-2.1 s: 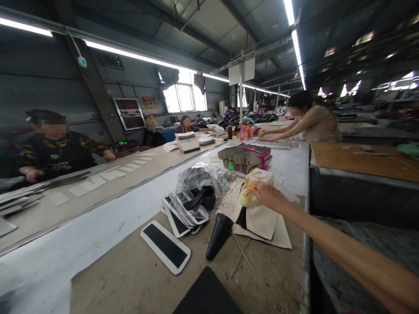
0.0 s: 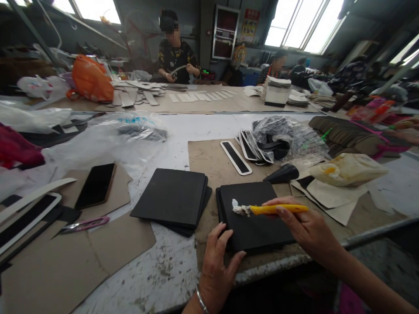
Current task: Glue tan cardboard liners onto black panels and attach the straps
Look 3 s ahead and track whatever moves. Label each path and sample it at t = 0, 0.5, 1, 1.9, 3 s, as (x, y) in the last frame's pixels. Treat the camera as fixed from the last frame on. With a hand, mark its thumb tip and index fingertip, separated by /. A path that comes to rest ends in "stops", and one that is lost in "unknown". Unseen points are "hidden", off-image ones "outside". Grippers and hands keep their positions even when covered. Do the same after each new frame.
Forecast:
yellow-handled glue brush: (270, 209) (295, 234) (331, 206) (346, 227) (274, 237)
right hand: (278, 207)/(267, 207) (309, 228)/(294, 230) (343, 205)/(325, 202) (362, 227)/(338, 224) (280, 236)/(266, 229)

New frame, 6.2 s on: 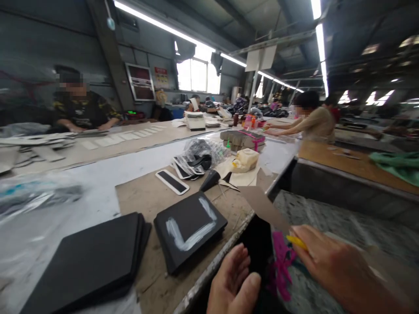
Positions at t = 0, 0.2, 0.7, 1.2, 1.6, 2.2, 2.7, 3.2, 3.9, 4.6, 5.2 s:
yellow-handled glue brush: (301, 245) (277, 276) (251, 214) (253, 234) (232, 209) (226, 211) (226, 212) (227, 212) (226, 213) stops
tan cardboard liner: (265, 208) (220, 227) (189, 231) (205, 241) (185, 209) (194, 220) (194, 223) stops
left hand: (252, 275)/(243, 250) (222, 244)/(226, 231) (167, 256)/(174, 248) (160, 273)/(150, 252) (167, 216)/(164, 224) (174, 230)/(164, 248) (175, 234)/(165, 252) (176, 233)/(166, 252) (178, 232)/(166, 251) (178, 233)/(167, 251) (176, 236)/(167, 251)
right hand: (299, 238)/(292, 238) (251, 267)/(235, 259) (239, 211)/(237, 208) (229, 221)/(245, 230) (209, 201)/(222, 207) (217, 213)/(226, 220) stops

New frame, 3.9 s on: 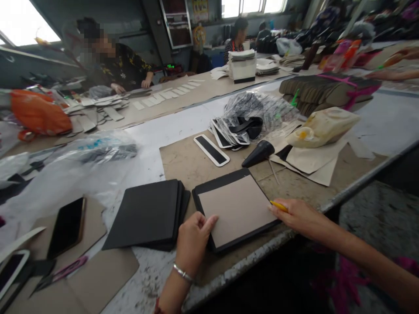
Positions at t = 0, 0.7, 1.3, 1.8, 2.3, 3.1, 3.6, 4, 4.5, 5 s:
yellow-handled glue brush: (281, 207) (280, 208) (279, 208) (277, 208) (278, 208) (275, 210) (303, 207) (328, 225) (251, 230) (307, 214)
left hand: (216, 216)/(203, 231) (216, 216)/(204, 231) (214, 217)/(204, 231) (214, 217)/(205, 230) (213, 218)/(206, 234) (243, 217)/(250, 201) (256, 232)/(256, 204) (245, 217)/(248, 197) (231, 193)/(239, 187) (234, 196)/(240, 189)

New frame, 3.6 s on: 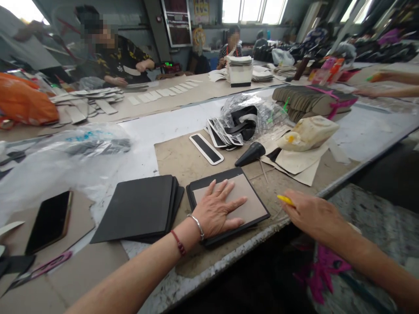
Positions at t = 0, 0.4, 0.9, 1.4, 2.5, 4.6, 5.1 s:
yellow-handled glue brush: (288, 202) (306, 212) (241, 220) (291, 206) (328, 167) (257, 107) (249, 147)
bunch of black straps: hidden hidden hidden hidden hidden (248, 115) (215, 155)
left hand: (246, 224)/(247, 200) (236, 210)/(240, 193) (224, 187)/(232, 183) (227, 190)/(233, 185) (232, 195)/(231, 185) unknown
right hand: (281, 201)/(285, 208) (300, 194)/(290, 204) (239, 205)/(242, 213) (285, 193)/(287, 201) (306, 162)/(304, 175) (254, 107)/(253, 109) (230, 145)/(236, 156)

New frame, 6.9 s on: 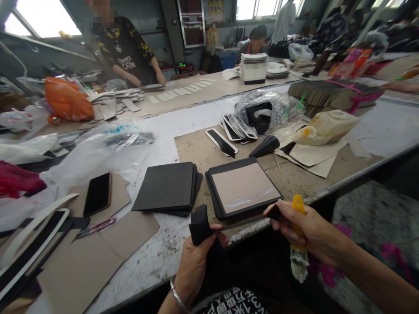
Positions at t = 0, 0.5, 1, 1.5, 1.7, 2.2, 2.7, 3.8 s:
yellow-handled glue brush: (299, 235) (281, 225) (290, 251) (291, 192) (289, 184) (284, 183) stops
bunch of black straps: (202, 229) (194, 259) (222, 252) (210, 208) (214, 201) (217, 198) (216, 200) (217, 204)
black strap: (245, 224) (239, 234) (255, 256) (249, 204) (251, 197) stops
left hand: (216, 231)/(219, 230) (200, 240)/(201, 227) (243, 288)/(239, 270) (231, 206)/(222, 211) (233, 197)/(222, 208) (232, 198)/(223, 203) (233, 199)/(223, 204) (235, 199)/(224, 206)
right hand: (276, 202)/(271, 223) (259, 227)/(248, 211) (267, 252)/(254, 248) (273, 193)/(284, 200) (272, 187)/(287, 193) (270, 188)/(283, 193) stops

